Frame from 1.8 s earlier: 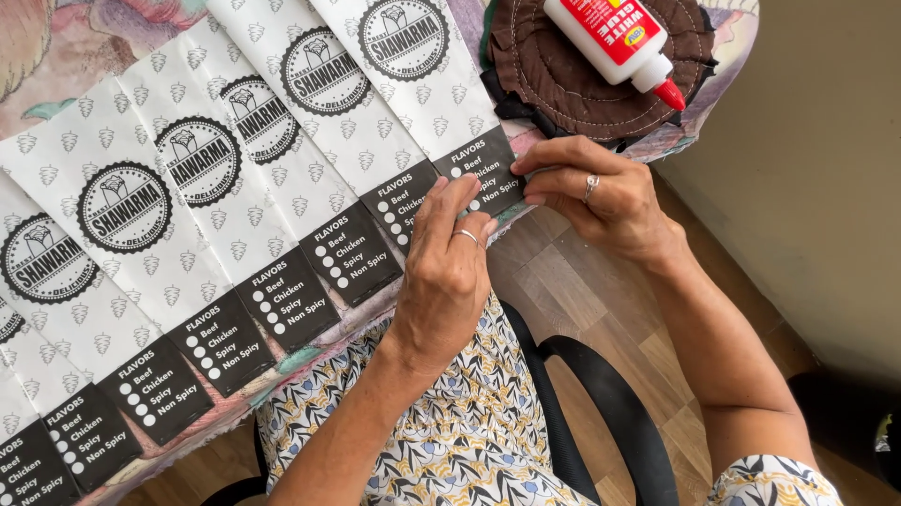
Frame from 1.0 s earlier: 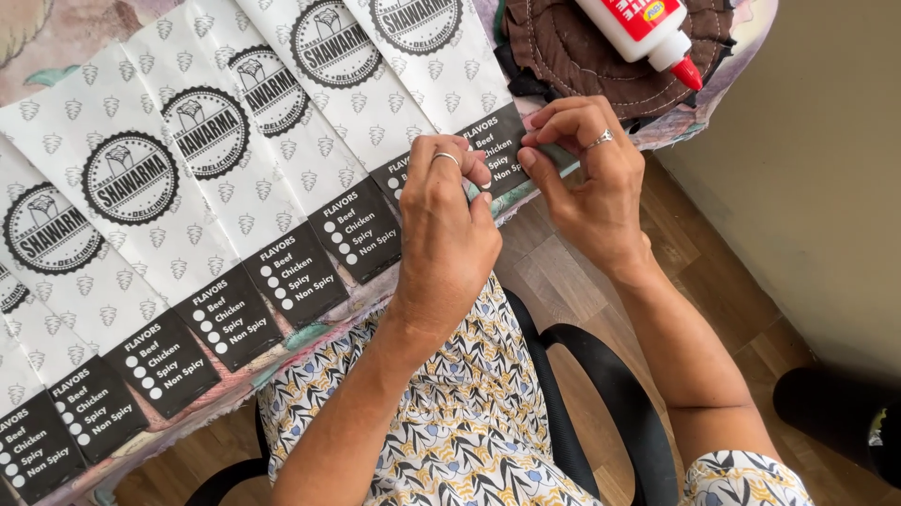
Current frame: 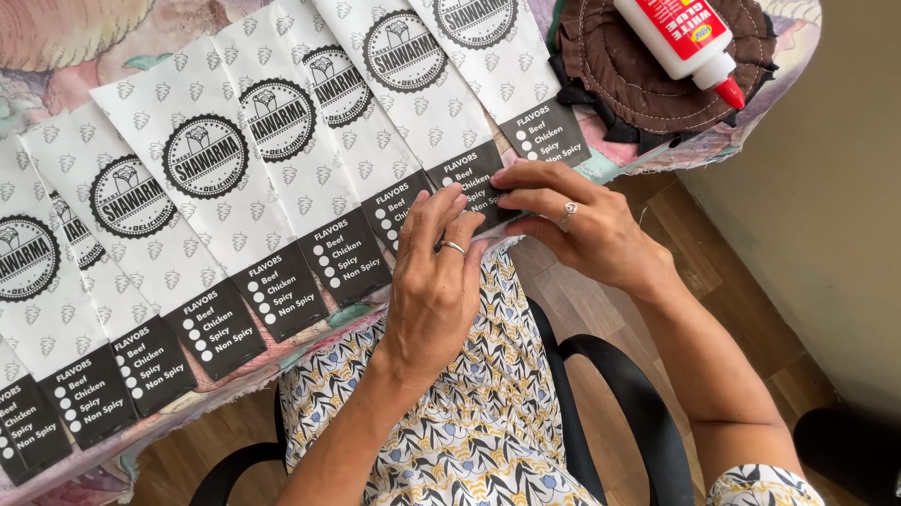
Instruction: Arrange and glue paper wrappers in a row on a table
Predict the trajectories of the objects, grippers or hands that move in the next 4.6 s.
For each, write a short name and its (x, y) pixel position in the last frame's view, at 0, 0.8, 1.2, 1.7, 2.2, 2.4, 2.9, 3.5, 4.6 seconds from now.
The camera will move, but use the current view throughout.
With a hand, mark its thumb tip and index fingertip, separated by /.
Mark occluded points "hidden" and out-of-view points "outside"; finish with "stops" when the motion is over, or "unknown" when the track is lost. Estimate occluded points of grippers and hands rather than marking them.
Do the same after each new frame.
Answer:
left hand: (482, 240)/(481, 225) (474, 223)/(461, 236) (465, 229)/(456, 222) (478, 239)/(480, 236) (411, 274)/(404, 258) (413, 274)/(413, 271) (409, 258)/(403, 275) (439, 250)/(397, 240) (357, 307)/(343, 298)
right hand: (503, 222)/(501, 201) (500, 203)/(519, 200) (498, 185)/(501, 184) (501, 183)/(501, 177) (430, 260)/(423, 238) (440, 251)/(436, 243) (432, 235)/(448, 244) (435, 225)/(433, 226) (392, 282)/(382, 280)

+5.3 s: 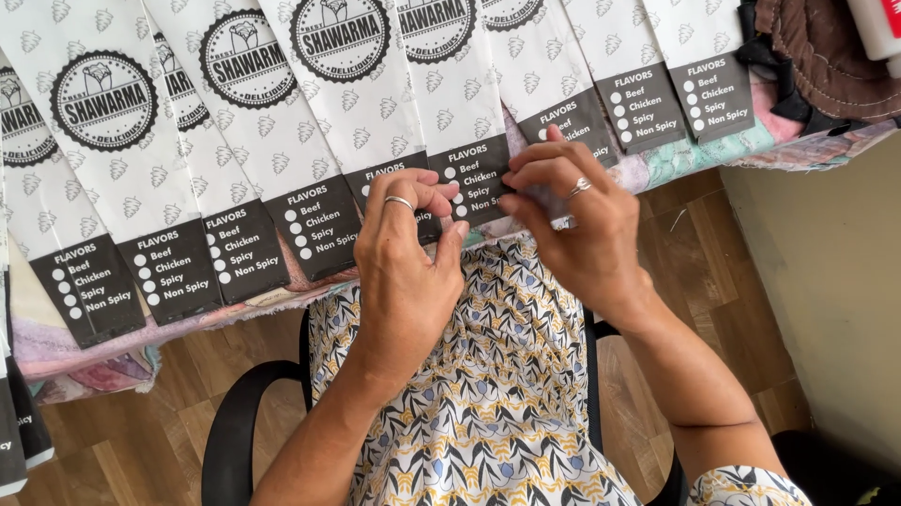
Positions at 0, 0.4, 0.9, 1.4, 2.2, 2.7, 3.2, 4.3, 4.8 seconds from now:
shawarma paper wrapper: (356, 84) (356, 84) (358, 89) (360, 94) (362, 95) (362, 91) (363, 90) (389, 63) (389, 63)
shawarma paper wrapper: (269, 110) (269, 110) (269, 110) (269, 110) (269, 110) (269, 110) (269, 110) (259, 123) (246, 128)
left hand: (454, 222)/(440, 220) (475, 212)/(457, 203) (408, 262)/(391, 237) (403, 264)/(388, 254) (392, 240)/(365, 244) (419, 229)/(375, 221) (366, 250)/(378, 227) (326, 279)/(314, 272) (315, 269)/(273, 279)
right hand: (503, 188)/(514, 183) (509, 193)/(510, 192) (473, 207)/(467, 194) (447, 251)/(436, 242) (401, 235)/(427, 210) (425, 215)/(429, 211) (438, 216)/(422, 211) (367, 274)/(351, 265) (348, 250)/(363, 261)

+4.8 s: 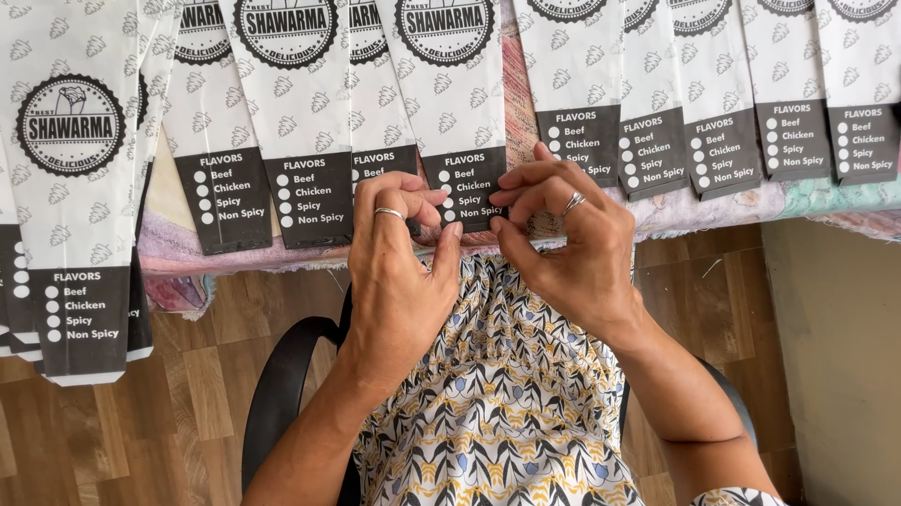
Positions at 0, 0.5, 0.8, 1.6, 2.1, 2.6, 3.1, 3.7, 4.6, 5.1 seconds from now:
shawarma paper wrapper: (450, 67) (450, 69) (450, 71) (468, 45) stops
shawarma paper wrapper: (373, 79) (373, 79) (373, 79) (365, 73) (381, 91) (375, 93) (373, 94) (366, 100) (348, 103) (327, 105)
left hand: (451, 226)/(427, 224) (459, 209)/(441, 201) (439, 212)/(442, 203) (375, 250)/(365, 224) (388, 252)/(387, 246) (394, 258)/(393, 243) (381, 246)/(397, 240) (398, 217)/(372, 218) (371, 231)/(381, 221) (339, 256)/(324, 238)
right hand: (496, 213)/(517, 226) (494, 210)/(510, 206) (503, 209)/(502, 205) (424, 237)/(411, 208) (446, 246)/(438, 240) (452, 252)/(446, 246) (454, 242)/(443, 238) (431, 224)/(448, 222) (438, 219)/(430, 215) (374, 257)/(364, 242)

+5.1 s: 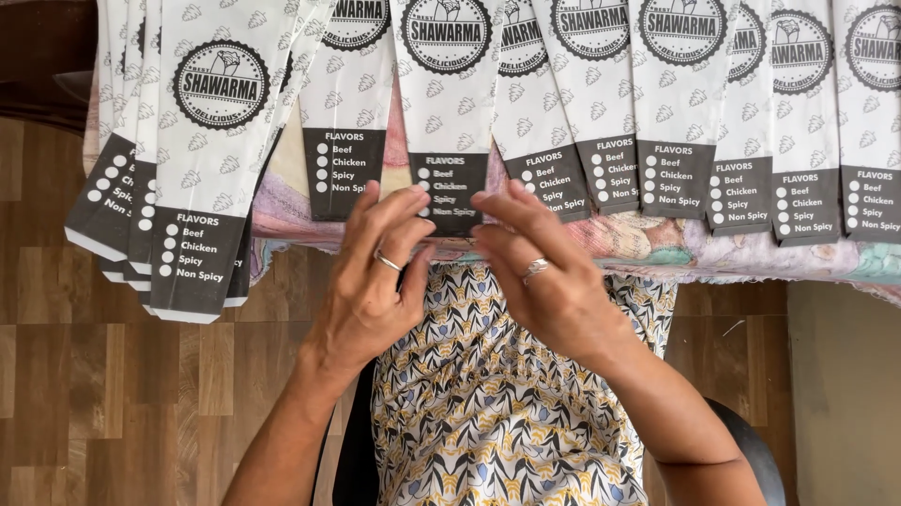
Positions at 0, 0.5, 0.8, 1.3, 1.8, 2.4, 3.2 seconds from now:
shawarma paper wrapper: (448, 77) (462, 83) (463, 85) (462, 87) (463, 84) (506, 78) (506, 78)
shawarma paper wrapper: (349, 65) (349, 65) (349, 65) (349, 65) (349, 65) (386, 65) (399, 77)
left hand: (434, 244)/(432, 223) (443, 241)/(439, 232) (442, 221)/(433, 231) (429, 209)/(423, 209) (386, 231)/(401, 213) (414, 238)/(383, 206) (378, 216)/(370, 222)
right hand: (478, 247)/(473, 232) (500, 242)/(491, 233) (487, 221)/(492, 231) (490, 225)/(497, 219) (493, 226)/(488, 210) (454, 231)/(442, 206) (424, 219)/(425, 225)

